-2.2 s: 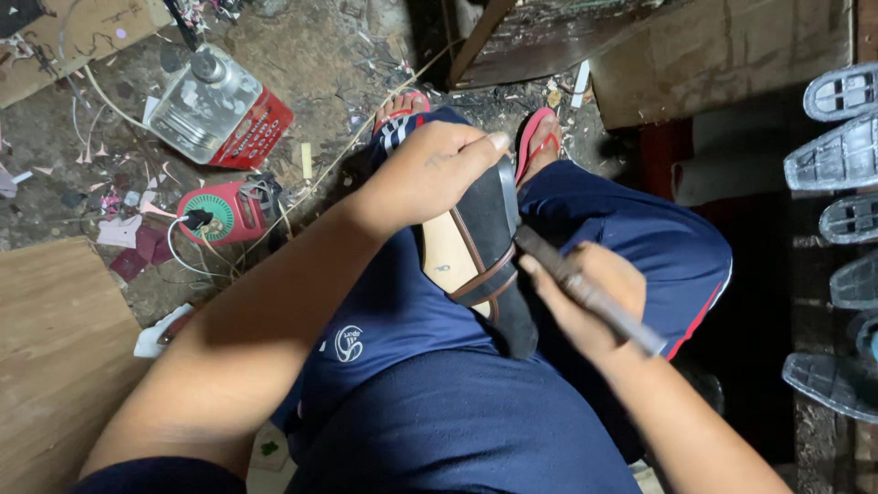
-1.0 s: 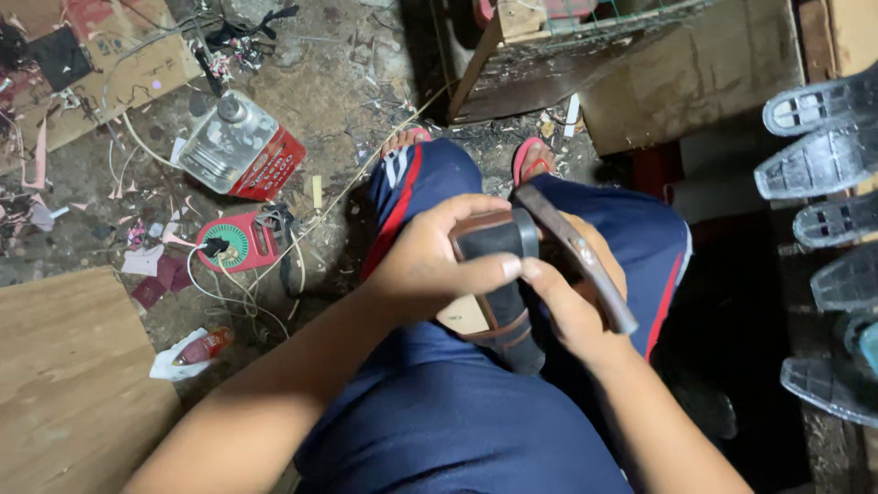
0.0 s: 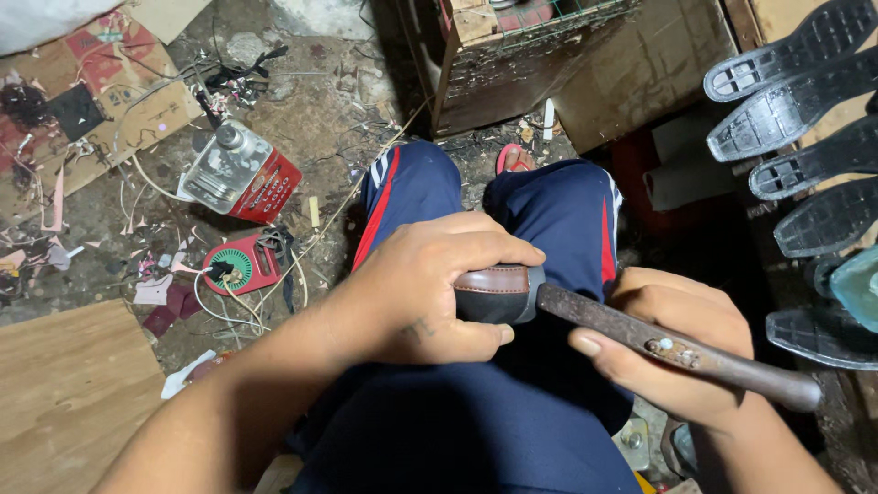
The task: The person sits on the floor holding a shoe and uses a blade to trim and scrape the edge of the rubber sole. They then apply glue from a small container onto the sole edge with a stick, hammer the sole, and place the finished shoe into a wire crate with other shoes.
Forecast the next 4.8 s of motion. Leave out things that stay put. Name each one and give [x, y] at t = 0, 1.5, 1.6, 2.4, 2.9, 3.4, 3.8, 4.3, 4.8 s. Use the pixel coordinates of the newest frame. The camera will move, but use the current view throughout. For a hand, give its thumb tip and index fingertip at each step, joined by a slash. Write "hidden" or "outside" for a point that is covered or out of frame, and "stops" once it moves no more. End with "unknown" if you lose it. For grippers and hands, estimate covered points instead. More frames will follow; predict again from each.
black shoe with brown strap on a wooden last: [497, 295] [433, 244] [440, 261] [436, 234] [439, 216] [432, 215] [430, 215] [436, 165] [438, 140]
cobbler's hammer with wooden handle: [668, 349] [555, 333] [560, 326] [586, 316] [570, 300] [596, 272] [585, 239] [549, 267] [558, 151]
left hand: [500, 334]/[531, 259] [462, 275]/[464, 202] [468, 283]/[470, 206] [458, 266]/[469, 198] [463, 233]/[474, 173] [454, 249]/[460, 175] [459, 237]/[469, 178] [459, 196]/[469, 128] [462, 198]/[455, 88]
right hand: [578, 339]/[614, 344] [488, 290]/[514, 297] [488, 283]/[518, 294] [511, 285]/[552, 290] [488, 258]/[546, 260] [515, 257]/[555, 272] [501, 242]/[555, 250] [487, 229]/[533, 231] [500, 152]/[511, 141]

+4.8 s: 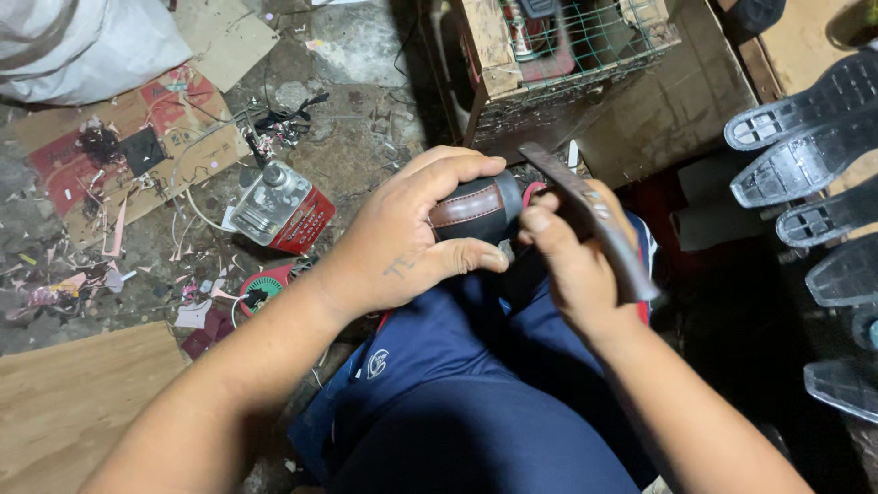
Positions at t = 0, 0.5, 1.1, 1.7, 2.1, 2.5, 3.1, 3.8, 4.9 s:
black shoe with brown strap on a wooden last: [477, 213] [482, 252] [470, 325] [437, 207] [440, 173] [443, 179] [443, 182] [436, 178] [489, 289]
cobbler's hammer with wooden handle: [593, 217] [575, 258] [584, 353] [535, 340] [512, 295] [537, 273] [540, 261] [532, 295] [633, 352]
left hand: [501, 267]/[494, 165] [514, 307]/[497, 208] [410, 311]/[464, 302] [420, 224]/[454, 215] [425, 196]/[457, 187] [426, 204]/[458, 196] [431, 211]/[455, 189] [424, 206]/[448, 182] [424, 202]/[414, 174]
right hand: [535, 218]/[545, 206] [531, 256]/[532, 242] [539, 359]/[536, 344] [484, 332]/[525, 334] [473, 274]/[504, 279] [487, 273]/[524, 279] [497, 257]/[519, 271] [491, 272]/[516, 283] [580, 362]/[603, 335]

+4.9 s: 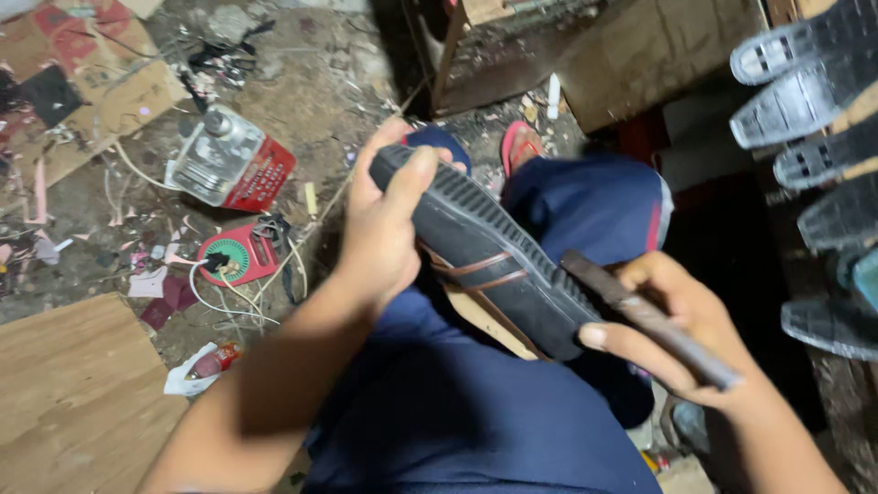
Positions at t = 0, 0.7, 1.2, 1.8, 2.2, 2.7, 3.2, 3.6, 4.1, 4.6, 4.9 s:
black shoe with brown strap on a wooden last: [487, 258] [499, 272] [498, 271] [485, 257] [485, 267] [487, 263] [460, 252] [470, 251] [467, 244] [465, 249] [498, 277]
cobbler's hammer with wooden handle: [642, 316] [610, 352] [625, 338] [560, 269] [543, 245] [538, 234] [513, 212] [534, 139] [529, 209] [598, 193] [645, 279]
left hand: [408, 160]/[391, 123] [480, 179]/[454, 170] [476, 180]/[459, 167] [476, 157]/[455, 150] [481, 156]/[466, 152] [466, 142]/[466, 152] [441, 138]/[444, 146] [436, 124]/[454, 144] [435, 121]/[453, 146] [458, 184]/[435, 148] [520, 239]/[496, 177]
right hand: [586, 329]/[608, 299] [564, 327]/[598, 337] [575, 332]/[605, 337] [512, 252]/[543, 255] [497, 233]/[531, 237] [492, 218]/[525, 222] [472, 219]/[497, 203] [476, 132]/[500, 132] [481, 198]/[511, 201] [548, 192]/[559, 197] [598, 274]/[613, 270]

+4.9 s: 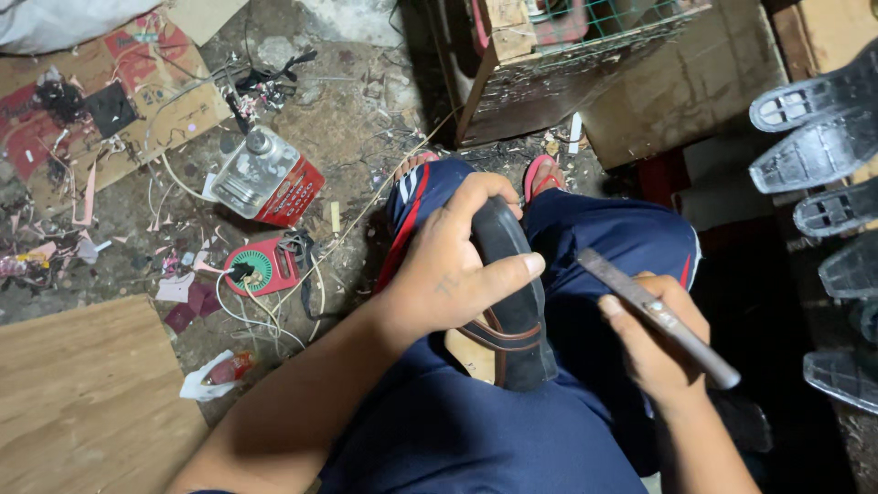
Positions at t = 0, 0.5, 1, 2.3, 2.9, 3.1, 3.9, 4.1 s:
black shoe with brown strap on a wooden last: [508, 299] [464, 283] [461, 278] [453, 245] [493, 272] [542, 265] [515, 296] [491, 291]
cobbler's hammer with wooden handle: [656, 313] [587, 294] [565, 266] [519, 132] [596, 211] [668, 272] [670, 320] [694, 383]
left hand: [530, 264]/[511, 203] [448, 151]/[463, 174] [470, 162]/[470, 176] [446, 126]/[460, 147] [545, 274]/[519, 215] [573, 308]/[564, 206] [550, 335]/[565, 268] [549, 345]/[569, 298]
right hand: [609, 305]/[624, 302] [572, 336]/[589, 302] [533, 281]/[534, 291] [470, 155]/[479, 157] [582, 215]/[568, 241] [657, 293]/[631, 309] [619, 327]/[632, 318] [598, 376]/[635, 361]

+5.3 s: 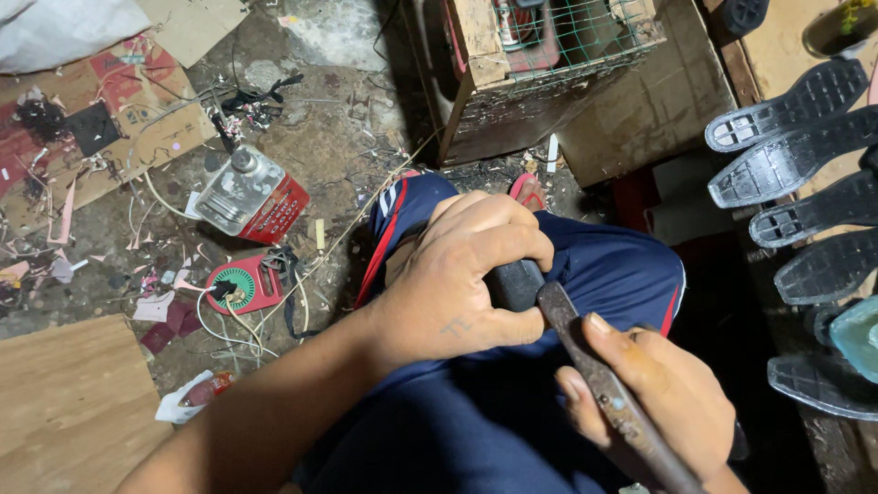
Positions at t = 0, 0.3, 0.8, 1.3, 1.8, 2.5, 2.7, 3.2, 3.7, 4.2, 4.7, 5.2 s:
black shoe with brown strap on a wooden last: [508, 284] [506, 287] [513, 275] [514, 280] [507, 266] [504, 264] [508, 287] [514, 300] [531, 308] [507, 268] [492, 280] [492, 292]
cobbler's hammer with wooden handle: [613, 391] [604, 383] [609, 402] [621, 392] [622, 371] [620, 335] [626, 382] [643, 404] [648, 378] [618, 335] [669, 344] [653, 351]
left hand: [540, 317]/[539, 271] [537, 316]/[542, 270] [542, 317]/[540, 262] [540, 327]/[549, 264] [541, 333]/[535, 243] [533, 325]/[528, 231] [527, 333]/[539, 258] [541, 341]/[562, 283] [560, 355]/[576, 269] [526, 310]/[532, 236] [518, 324]/[521, 265] [528, 352]/[533, 290]
right hand: [568, 366]/[594, 322] [554, 332]/[578, 287] [560, 336]/[582, 300] [565, 334]/[590, 297] [566, 324]/[588, 289] [574, 327]/[600, 272] [569, 355]/[596, 298] [579, 353]/[608, 309] [589, 329]/[621, 288] [573, 335]/[585, 323] [577, 351]/[591, 330] [550, 352]/[609, 349]

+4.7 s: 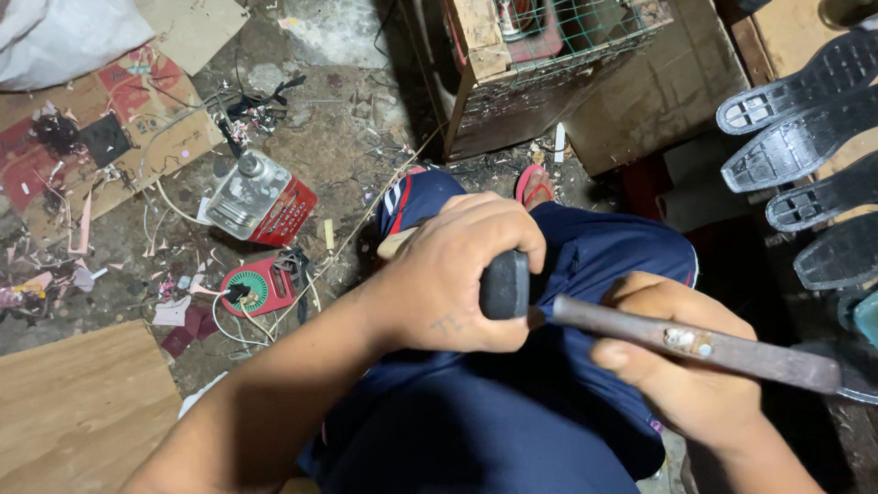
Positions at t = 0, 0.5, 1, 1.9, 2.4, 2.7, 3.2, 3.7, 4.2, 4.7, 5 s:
black shoe with brown strap on a wooden last: [497, 281] [498, 293] [526, 288] [536, 300] [529, 295] [535, 285] [528, 284] [527, 275] [533, 284] [542, 298] [543, 298]
cobbler's hammer with wooden handle: [683, 342] [666, 351] [710, 304] [667, 384] [648, 360] [711, 368] [678, 345] [674, 319] [653, 297] [696, 381] [703, 398]
left hand: [525, 326]/[526, 266] [536, 353]/[539, 290] [562, 344]/[596, 273] [577, 353]/[593, 287] [580, 358]/[601, 282] [572, 355]/[595, 296] [569, 344]/[560, 270] [576, 336]/[563, 263] [578, 343]/[567, 270] [588, 370]/[610, 316] [596, 384]/[619, 327]
right hand: [587, 350]/[602, 328] [559, 353]/[620, 349] [685, 310]/[689, 285] [622, 363]/[639, 362] [602, 345]/[626, 342] [673, 372]/[680, 353] [618, 360]/[639, 353] [612, 339]/[645, 338] [594, 318]/[618, 311] [652, 381]/[659, 368] [659, 389]/[667, 367]

